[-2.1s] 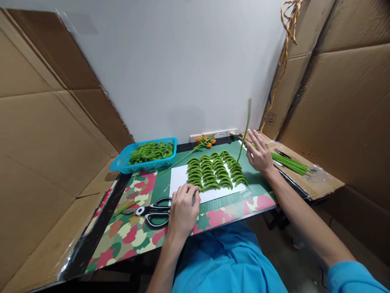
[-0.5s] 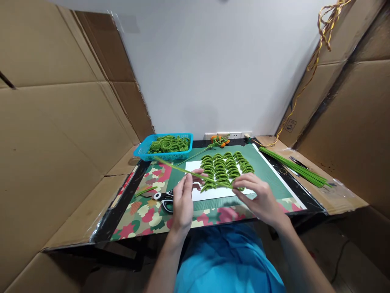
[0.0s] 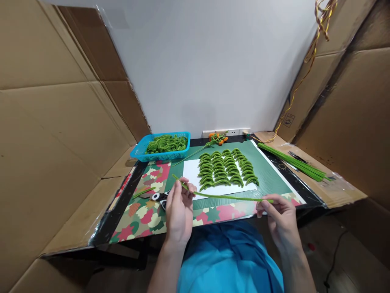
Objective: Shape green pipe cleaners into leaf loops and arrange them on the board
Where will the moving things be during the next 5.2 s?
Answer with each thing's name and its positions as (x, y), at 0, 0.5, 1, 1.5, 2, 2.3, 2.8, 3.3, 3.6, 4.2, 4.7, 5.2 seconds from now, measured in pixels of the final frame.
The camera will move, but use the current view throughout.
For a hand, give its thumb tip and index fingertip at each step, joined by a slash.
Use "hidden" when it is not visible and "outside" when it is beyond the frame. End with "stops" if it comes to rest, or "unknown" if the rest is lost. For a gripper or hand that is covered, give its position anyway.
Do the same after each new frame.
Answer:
long green pipe cleaner: (218, 197) (214, 238) (214, 237) (212, 227) (213, 223) (213, 223) (212, 224) (219, 205) (222, 207) (223, 206) (226, 208) (227, 211)
left hand: (181, 179)/(187, 182) (214, 191)/(215, 205) (216, 193)/(220, 192) (217, 190)/(217, 202) (221, 191)/(223, 202) (223, 192)/(223, 208) (224, 193)/(224, 204) (220, 193)/(223, 211) (221, 204)/(219, 222) (219, 216)/(217, 235) (222, 217)/(221, 240) (224, 223)/(226, 244)
right hand: (262, 200)/(261, 200) (225, 193)/(224, 193) (220, 190)/(219, 191) (218, 189)/(219, 190) (220, 187)/(221, 188) (220, 187)/(221, 189) (220, 188)/(217, 191) (229, 182)/(225, 187) (231, 181)/(226, 186) (232, 181)/(228, 186) stops

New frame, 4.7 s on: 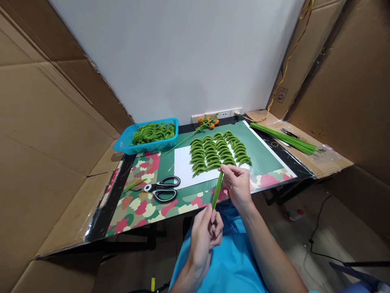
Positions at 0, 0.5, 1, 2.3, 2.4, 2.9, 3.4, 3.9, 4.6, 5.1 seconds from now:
long green pipe cleaner: (217, 192) (218, 195) (218, 194) (211, 187) (211, 186) (184, 200) (120, 232) (106, 194) (127, 181) (168, 184)
short green pipe cleaner piece: (133, 186) (133, 186) (133, 186) (133, 186) (133, 186) (133, 186) (133, 186) (133, 186) (142, 176) (186, 177)
left hand: (213, 202)/(214, 222) (215, 206)/(219, 224) (213, 205)/(218, 227) (203, 203)/(204, 203) (199, 201)/(201, 205) (170, 200)/(170, 206) (100, 208)/(114, 211) (121, 186)/(123, 188) (144, 177)/(143, 180) (185, 179)/(183, 182)
right hand: (222, 165)/(220, 170) (221, 165)/(220, 171) (222, 164)/(221, 170) (224, 164)/(223, 170) (222, 165)/(222, 172) (199, 197)/(201, 200) (174, 186)/(171, 195) (162, 198)/(161, 191) (165, 188)/(158, 176) (187, 178)/(181, 171)

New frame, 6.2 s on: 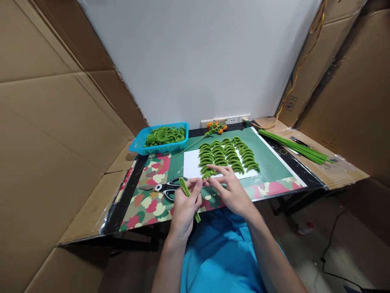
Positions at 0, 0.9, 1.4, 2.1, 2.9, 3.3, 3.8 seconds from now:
long green pipe cleaner: (189, 198) (195, 194) (192, 194) (193, 196) (197, 199) (199, 190) (201, 186)
short green pipe cleaner piece: (205, 179) (205, 181) (206, 180) (206, 193) (210, 191) (211, 189) (212, 187)
left hand: (204, 179)/(204, 183) (205, 178)/(203, 186) (207, 179)/(205, 184) (208, 184)/(208, 194) (210, 185)/(207, 195) (211, 185)/(208, 194) (210, 181)/(209, 192)
right hand: (209, 178)/(202, 187) (206, 181)/(203, 183) (207, 182)/(206, 180) (208, 191)/(209, 190) (213, 190)/(211, 193) (215, 190)/(212, 193) (216, 189)/(214, 192)

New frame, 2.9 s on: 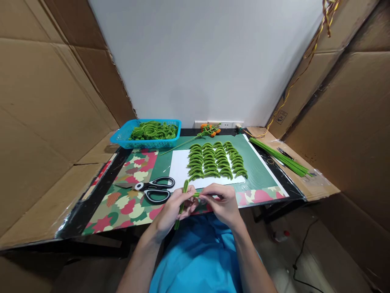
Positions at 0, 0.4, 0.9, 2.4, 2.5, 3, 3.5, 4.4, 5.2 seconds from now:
long green pipe cleaner: (182, 203) (185, 193) (188, 189) (181, 201) (181, 201) (181, 202) (180, 201) stops

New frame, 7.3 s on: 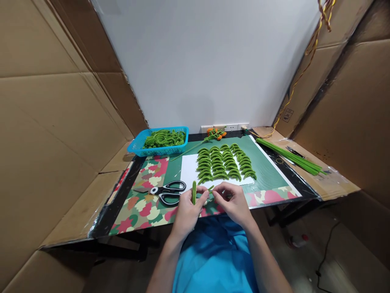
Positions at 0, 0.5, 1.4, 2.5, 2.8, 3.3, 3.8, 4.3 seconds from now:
long green pipe cleaner: (194, 195) (192, 202) (191, 201) (195, 197) (194, 197) (193, 203) (195, 196) (196, 205)
short green pipe cleaner piece: (211, 188) (210, 193) (209, 193) (213, 193) (214, 193) (213, 197) (215, 192) (218, 200)
left hand: (210, 190)/(208, 192) (212, 194)/(209, 198) (212, 193)/(206, 195) (212, 194)/(210, 194) (213, 193)/(210, 195) (215, 197)/(210, 199) (217, 193)/(212, 197) (219, 198)/(213, 202)
right hand: (212, 191)/(211, 195) (220, 193)/(210, 192) (219, 193)/(211, 195) (215, 194)/(213, 196) (217, 195)/(214, 197) (216, 197)/(214, 201) (217, 194)/(215, 196) (223, 200)/(216, 203)

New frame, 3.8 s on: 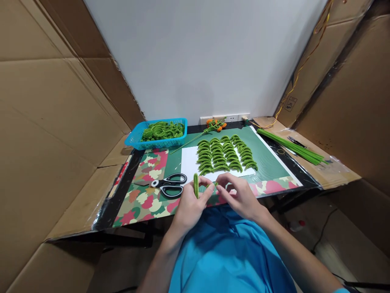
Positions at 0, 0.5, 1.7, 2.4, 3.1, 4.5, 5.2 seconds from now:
long green pipe cleaner: (196, 189) (198, 197) (203, 199) (201, 199) (200, 202) (206, 204) (211, 206)
short green pipe cleaner piece: (216, 184) (219, 192) (219, 194) (221, 192) (222, 192) stops
left hand: (218, 185)/(213, 189) (220, 190)/(215, 194) (215, 195)/(218, 196) (219, 192)/(217, 196) (221, 192)/(219, 194) (218, 194)/(221, 195) (214, 196)/(223, 197)
right hand: (218, 186)/(216, 188) (224, 192)/(217, 195) (221, 192)/(221, 201) (224, 193)/(223, 198) (224, 191)/(224, 195) (226, 192)/(224, 199) (226, 194)/(229, 202)

